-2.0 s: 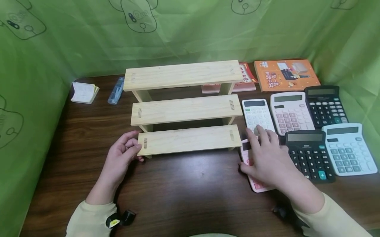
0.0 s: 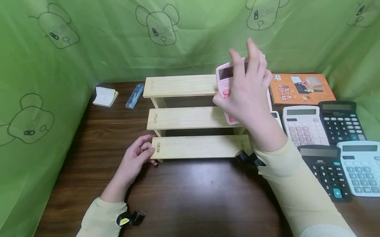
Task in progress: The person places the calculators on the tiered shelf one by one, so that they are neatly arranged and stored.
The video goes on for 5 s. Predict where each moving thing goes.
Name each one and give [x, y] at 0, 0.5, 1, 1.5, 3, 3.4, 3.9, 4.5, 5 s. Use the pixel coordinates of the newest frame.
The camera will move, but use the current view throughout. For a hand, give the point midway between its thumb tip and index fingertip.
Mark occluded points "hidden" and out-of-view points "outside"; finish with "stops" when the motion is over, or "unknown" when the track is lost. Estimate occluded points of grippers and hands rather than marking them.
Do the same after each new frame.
pink calculator: [242, 91] [242, 88] [238, 85] [233, 82] [178, 75] stops
small white calculator with green key: [274, 122] [274, 122] [274, 122] [274, 122] [274, 122] [274, 122] [274, 122] [268, 128] [267, 128]
right hand: [225, 72] [224, 74] [222, 72] [217, 78] [188, 94] [186, 93] [220, 97] [255, 120] [255, 127]

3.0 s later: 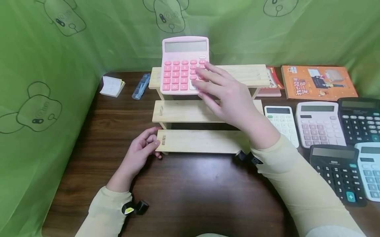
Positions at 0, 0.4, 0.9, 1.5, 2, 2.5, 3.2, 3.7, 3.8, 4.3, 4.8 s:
small white calculator with green key: [281, 125] [281, 125] [281, 125] [280, 124] [280, 125] [277, 124] [275, 124] [283, 111] [289, 104] [269, 64] [256, 70]
right hand: [195, 87] [194, 86] [230, 91] [267, 117] [266, 124] [263, 121] [262, 121] [274, 104] [281, 96] [261, 75] [247, 80]

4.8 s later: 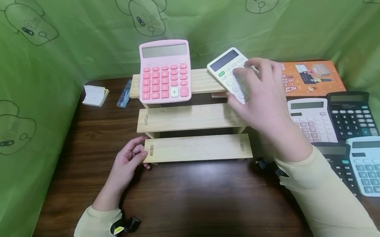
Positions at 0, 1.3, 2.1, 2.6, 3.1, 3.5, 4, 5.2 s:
small white calculator with green key: [236, 76] [228, 77] [226, 74] [220, 79] stops
right hand: [232, 82] [232, 95] [226, 92] [218, 96] [225, 92] [230, 92] [235, 94] [326, 151]

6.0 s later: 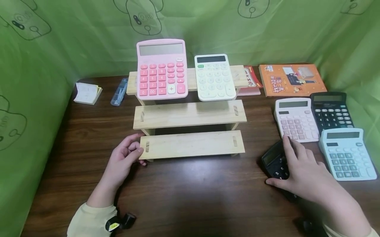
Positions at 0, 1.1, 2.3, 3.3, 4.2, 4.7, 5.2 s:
black calculator: [286, 168] [253, 124] [230, 125] [218, 127] [213, 121] [206, 120] [203, 118]
right hand: [277, 158] [245, 122] [225, 129] [226, 127] [228, 132] [220, 133] [217, 131]

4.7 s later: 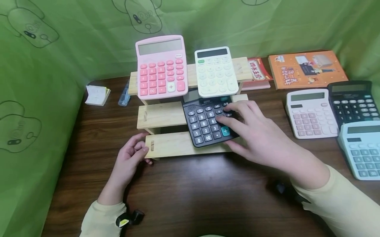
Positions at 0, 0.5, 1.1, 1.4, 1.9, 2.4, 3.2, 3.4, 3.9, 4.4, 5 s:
black calculator: [210, 117] [206, 116] [202, 113] [196, 111] [184, 110] [171, 109] [168, 109] [170, 111] [168, 113] stops
right hand: [221, 131] [218, 129] [212, 131] [204, 130] [192, 129] [178, 128] [177, 131] [179, 133] [182, 136] [216, 134] [254, 122]

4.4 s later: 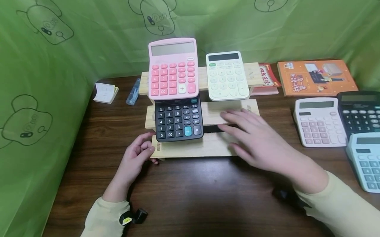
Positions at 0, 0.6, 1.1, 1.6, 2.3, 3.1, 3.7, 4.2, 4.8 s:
white calculator with pale pink keys: [320, 122] [320, 122] [319, 123] [318, 122] [300, 116] [293, 120] [259, 129] [241, 123] [230, 120]
right hand: [225, 137] [263, 127] [298, 103] [309, 111] [292, 110] [286, 123] [254, 138] [235, 132] [238, 133]

